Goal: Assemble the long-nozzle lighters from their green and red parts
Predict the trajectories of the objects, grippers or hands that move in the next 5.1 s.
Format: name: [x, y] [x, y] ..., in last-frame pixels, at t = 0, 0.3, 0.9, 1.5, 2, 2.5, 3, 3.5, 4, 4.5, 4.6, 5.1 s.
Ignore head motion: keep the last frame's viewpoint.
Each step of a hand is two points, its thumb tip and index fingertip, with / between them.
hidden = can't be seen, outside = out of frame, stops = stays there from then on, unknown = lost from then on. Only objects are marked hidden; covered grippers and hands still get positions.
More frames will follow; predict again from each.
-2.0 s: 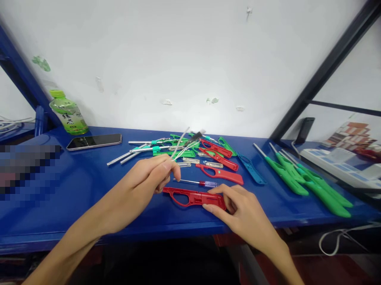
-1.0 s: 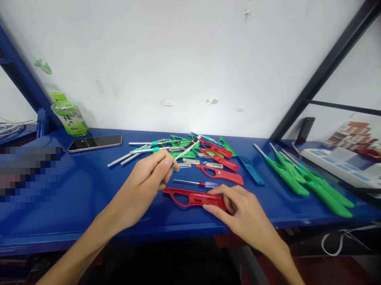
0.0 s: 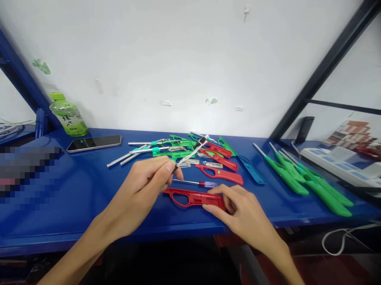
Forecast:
red lighter shell half, open side up: [194, 198] [194, 198] [194, 197] [195, 198] [195, 198] [195, 198] [195, 198] [195, 198] [195, 198] [195, 198] [181, 198] [178, 198]
metal nozzle with green collar and wires: [177, 165] [177, 166] [180, 165] [182, 171] [179, 177] [179, 179] [181, 177] [178, 170] [167, 172] [165, 187] [165, 187] [164, 190]
left hand: [175, 160]/[179, 184] [174, 160]/[178, 184] [183, 168]/[188, 178] [187, 175]/[199, 173] [178, 182]/[183, 183] [178, 185]/[188, 183] [176, 183]/[185, 185] [173, 176]/[185, 174] [164, 176]/[174, 174] [162, 188]/[170, 187] [162, 187]/[168, 188] [159, 188]/[167, 189]
right hand: [204, 204]/[210, 199] [204, 203]/[209, 198] [204, 202]/[209, 187] [209, 173]/[199, 156] [202, 170]/[190, 176] [204, 173]/[193, 181] [208, 173]/[191, 181] [191, 179]/[186, 174] [191, 185]/[180, 169] [185, 192]/[171, 189] [183, 193]/[172, 190] [181, 194]/[170, 191]

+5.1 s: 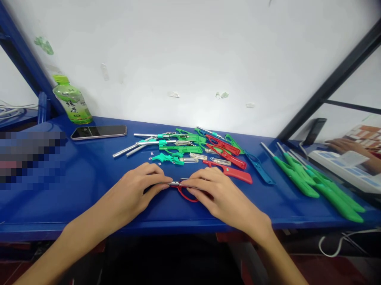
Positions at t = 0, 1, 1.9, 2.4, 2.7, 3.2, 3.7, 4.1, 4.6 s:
red lighter shell half, open side up: [190, 193] [192, 194] [192, 194] [193, 193] [199, 192] [200, 193] [204, 194] [209, 194] [210, 194]
metal nozzle with green collar and wires: [172, 184] [173, 184] [173, 185] [172, 185] [173, 185] [174, 185] [180, 185] [143, 180] [145, 180]
left hand: [168, 182]/[175, 183] [165, 183]/[174, 186] [166, 184]/[175, 186] [163, 183]/[176, 184] [163, 183]/[177, 184] [165, 184]/[176, 183] [185, 191]/[192, 180] [192, 188]/[196, 192] [193, 185]/[193, 192]
right hand: [190, 189]/[178, 186] [191, 190]/[177, 187] [189, 190]/[176, 186] [187, 194]/[176, 186] [206, 189]/[200, 181] [210, 191]/[209, 193] stops

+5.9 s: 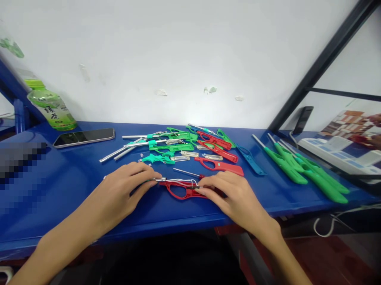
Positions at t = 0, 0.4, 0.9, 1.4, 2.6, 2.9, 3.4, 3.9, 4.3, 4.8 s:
metal nozzle with green collar and wires: [161, 180] [162, 183] [162, 183] [162, 183] [163, 183] [164, 183] [158, 184] [158, 183] [160, 183] [111, 179]
green plastic trigger: [152, 158] [152, 158] [152, 158] [152, 158] [152, 158] [152, 158] [152, 158] [154, 158] [170, 186] [173, 187]
left hand: [157, 182]/[161, 179] [156, 183]/[162, 183] [155, 183]/[162, 184] [154, 183]/[163, 186] [166, 182]/[164, 187] [165, 181]/[164, 186] [149, 160]/[152, 153] [148, 157]/[149, 159] [163, 177]/[174, 185] [163, 181]/[172, 188]

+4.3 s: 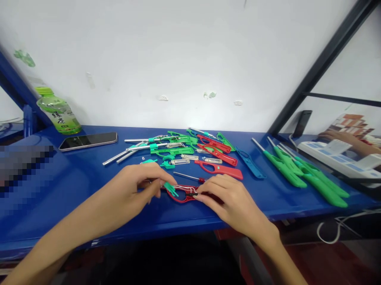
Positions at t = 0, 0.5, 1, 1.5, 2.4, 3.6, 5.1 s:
metal nozzle with green collar and wires: [161, 186] [114, 181] [160, 184] [119, 182] [122, 184] [127, 183] [126, 181]
green plastic trigger: [170, 189] [173, 190] [178, 189] [181, 192] [187, 192] stops
left hand: [164, 180]/[174, 188] [164, 184]/[172, 191] [171, 184]/[175, 188] [173, 186]/[179, 192] [177, 185]/[179, 191] [174, 184]/[180, 195] [173, 184]/[181, 191]

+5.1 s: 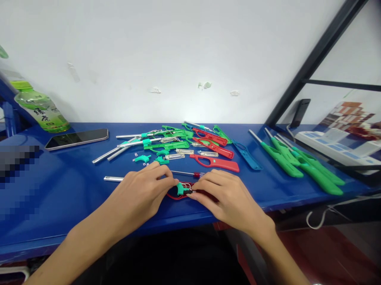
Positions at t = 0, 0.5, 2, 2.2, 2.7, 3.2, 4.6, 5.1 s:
metal nozzle with green collar and wires: [115, 179] [114, 179] [117, 176] [117, 176] [119, 177] [119, 176] [121, 176] [124, 176]
left hand: [166, 180]/[176, 186] [168, 181]/[176, 187] [162, 179]/[175, 183] [162, 178]/[175, 184] [160, 179]/[175, 183] [159, 180]/[175, 183] [157, 182]/[177, 186] [168, 186]/[176, 188]
right hand: [189, 196]/[192, 193] [191, 192]/[192, 191] [191, 192]/[193, 190] [192, 192]/[192, 191] [191, 192]/[193, 191] [195, 189]/[191, 190] [192, 192]/[194, 196] [192, 193]/[192, 195]

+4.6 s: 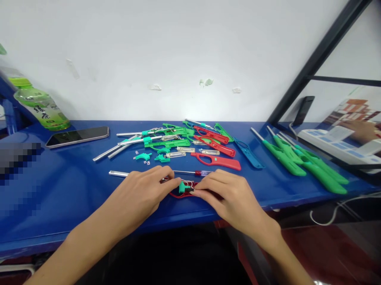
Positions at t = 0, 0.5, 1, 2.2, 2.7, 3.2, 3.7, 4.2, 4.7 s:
metal nozzle with green collar and wires: [121, 174] [124, 174] [152, 179] [158, 184] [157, 188] [155, 188] [155, 188] [150, 190] [150, 190]
left hand: [158, 181]/[178, 185] [169, 184]/[176, 187] [168, 190]/[179, 184] [153, 187]/[160, 182] [151, 191]/[156, 190] [149, 192]/[157, 187] [149, 191]/[157, 187] [133, 160]/[145, 156] [144, 161]/[151, 161]
right hand: [193, 191]/[195, 194] [194, 192]/[193, 194] [191, 193]/[193, 197] [191, 200]/[187, 182] [193, 197]/[190, 183] [232, 165]/[227, 155] [224, 167]/[220, 159] [189, 159]/[185, 156] [177, 155]/[180, 154]

